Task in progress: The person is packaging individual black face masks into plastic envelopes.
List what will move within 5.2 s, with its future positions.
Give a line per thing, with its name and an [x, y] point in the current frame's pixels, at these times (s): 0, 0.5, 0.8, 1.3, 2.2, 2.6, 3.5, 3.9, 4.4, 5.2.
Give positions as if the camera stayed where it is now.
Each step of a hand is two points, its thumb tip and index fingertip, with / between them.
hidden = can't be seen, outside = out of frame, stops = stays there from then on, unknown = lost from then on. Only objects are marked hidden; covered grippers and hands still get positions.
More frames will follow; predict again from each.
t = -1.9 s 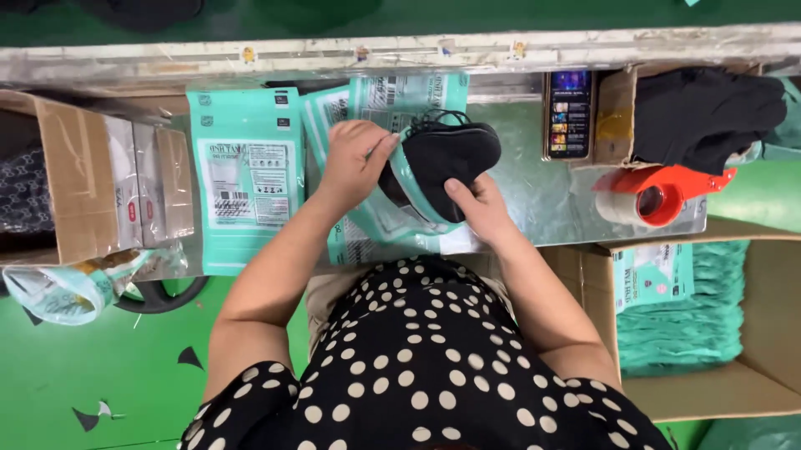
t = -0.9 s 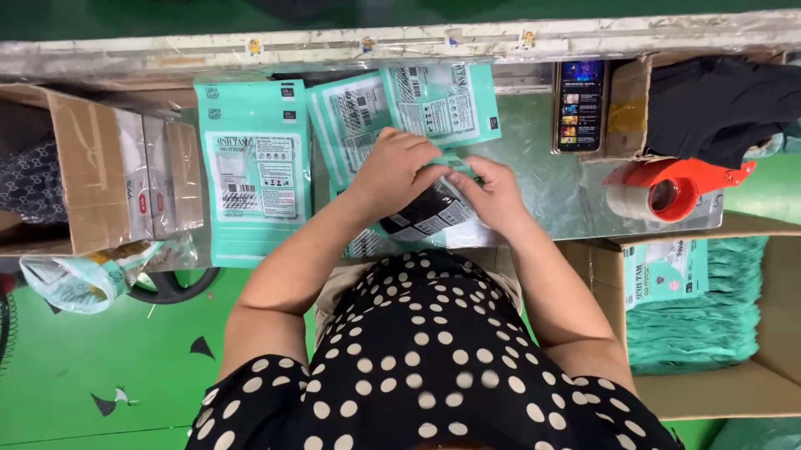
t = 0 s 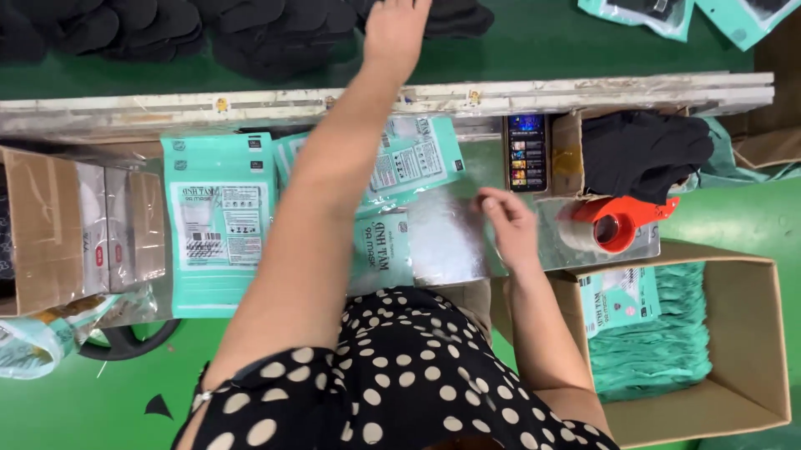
stack of black face masks: [438, 18] [457, 199] [499, 213] [494, 213] [511, 204] [524, 198] [504, 202] [494, 200] [452, 233] [411, 250]
teal plastic envelope: [411, 153] [411, 153] [403, 146] [367, 147] [398, 185] [404, 180] [414, 179] [416, 190] [392, 232] [412, 246]
left hand: [414, 21]/outside [437, 231]/[448, 154] [441, 163]/[458, 149] [410, 152]/[418, 139] [412, 232]/[417, 225] [422, 239]/[430, 230] [424, 246]/[432, 237] [423, 238]/[431, 230] [420, 204]/[421, 205] [435, 224]/[428, 217]
right hand: [486, 204]/[482, 192] [442, 229]/[485, 173] [476, 226]/[485, 205] [476, 229]/[480, 205] [490, 224]/[493, 206] [496, 211]/[506, 195] [478, 220]/[483, 197] [483, 216]/[487, 196] [437, 245]/[436, 224] [441, 223]/[441, 221]

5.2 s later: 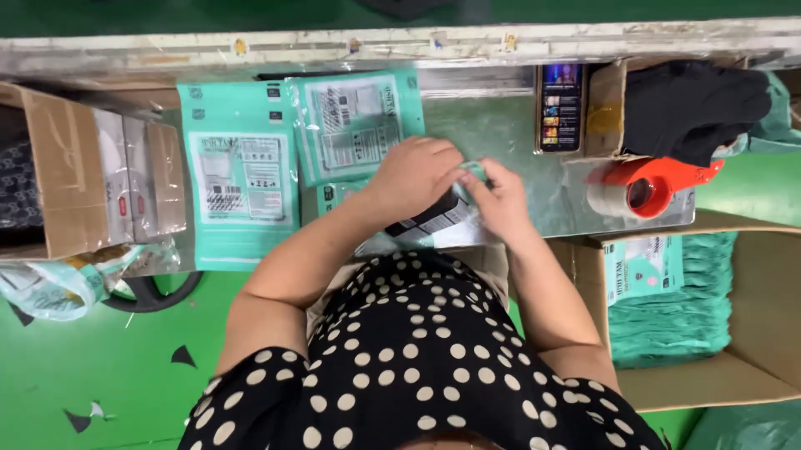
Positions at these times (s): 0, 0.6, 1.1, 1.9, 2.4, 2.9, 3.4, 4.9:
stack of black face masks: [429, 212] [431, 217] [424, 213] outside hidden hidden hidden hidden
teal plastic envelope: [432, 206] [434, 212] [431, 207] outside hidden hidden hidden hidden
stack of black face masks: hidden hidden hidden outside [469, 137] [471, 182] [501, 157] [432, 217]
teal plastic envelope: [357, 124] [357, 124] [357, 124] [357, 124] [357, 124] [364, 122] [376, 142] [437, 210]
left hand: [462, 182]/[454, 175] [460, 180]/[454, 173] [451, 171]/[444, 165] outside [443, 200]/[434, 112] [423, 156]/[442, 142] [407, 137]/[398, 126] [454, 188]/[452, 180]
right hand: [464, 185]/[465, 183] [466, 182]/[465, 177] [463, 179]/[464, 171] [511, 185]/[510, 169] [455, 189]/[505, 129] [478, 188]/[498, 155] [475, 188]/[485, 167] [462, 192]/[468, 169]

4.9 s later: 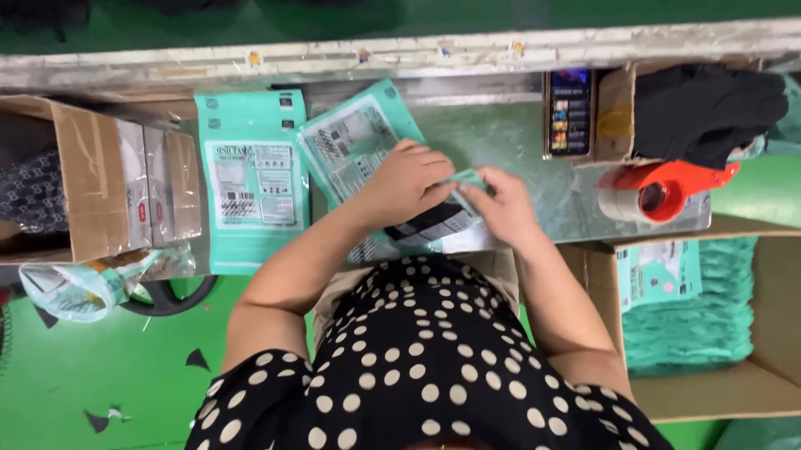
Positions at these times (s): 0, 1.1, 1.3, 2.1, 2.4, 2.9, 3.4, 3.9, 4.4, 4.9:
stack of black face masks: [428, 220] outside stops
teal plastic envelope: [432, 212] outside stops
stack of black face masks: hidden hidden [416, 5] [483, 176] [487, 174] [501, 174] [463, 184] [447, 186] [435, 178] [395, 189]
teal plastic envelope: [357, 140] [357, 140] [357, 140] [357, 140] [386, 93] [349, 156] [365, 138] [375, 173] [412, 170] [430, 219]
right hand: [459, 194]/[465, 171] [579, 135]/[562, 125] [514, 171]/[510, 156] [459, 209]/[472, 169] [473, 198]/[477, 182] [479, 188]/[485, 177] [455, 214]/[460, 197] [449, 206]/[458, 198] [431, 189]/[436, 172] [404, 229]/[424, 227]

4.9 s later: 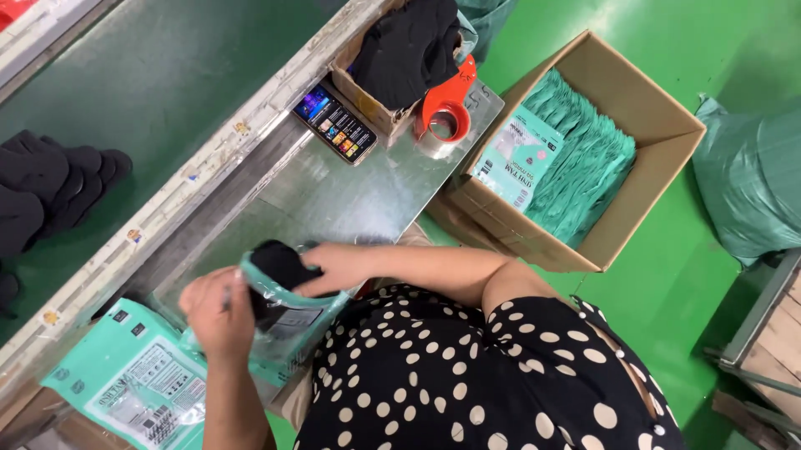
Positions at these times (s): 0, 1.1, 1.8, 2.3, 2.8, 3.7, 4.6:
stack of black face masks: [278, 278] [262, 313] [260, 294] [239, 289] hidden hidden hidden
teal plastic envelope: [273, 312] [241, 327] [242, 311] [226, 296] hidden hidden hidden
stack of black face masks: hidden hidden hidden hidden [127, 139] [268, 288] [255, 231]
teal plastic envelope: [135, 381] [135, 381] [135, 381] [135, 381] [135, 381] [135, 381] [163, 328]
left hand: [240, 275]/[240, 277] [248, 287]/[239, 293] [262, 274]/[254, 270] [219, 267]/[210, 264] [152, 141]/[137, 124] [259, 278]/[235, 261] [249, 325]/[243, 315]
right hand: [313, 299]/[330, 280] [299, 260]/[296, 254] [280, 258]/[273, 255] [288, 233]/[293, 227] [313, 202]/[305, 175] [305, 234]/[283, 216] [284, 240]/[287, 229]

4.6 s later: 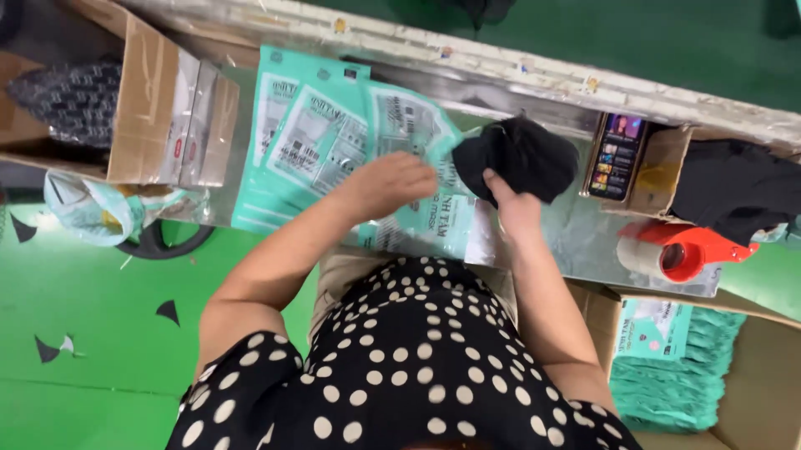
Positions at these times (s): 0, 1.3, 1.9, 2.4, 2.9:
stack of black face masks: [517, 159] [435, 217] [752, 28] stops
teal plastic envelope: [411, 135] [438, 214] [741, 32] stops
stack of black face masks: hidden hidden hidden [517, 173] [479, 166]
left hand: [419, 197]/[429, 188] [458, 184]/[455, 176] unknown
right hand: [485, 178]/[488, 173] [470, 191]/[467, 182] [584, 167]/[580, 148] [505, 192]/[528, 150] [453, 220]/[466, 174]

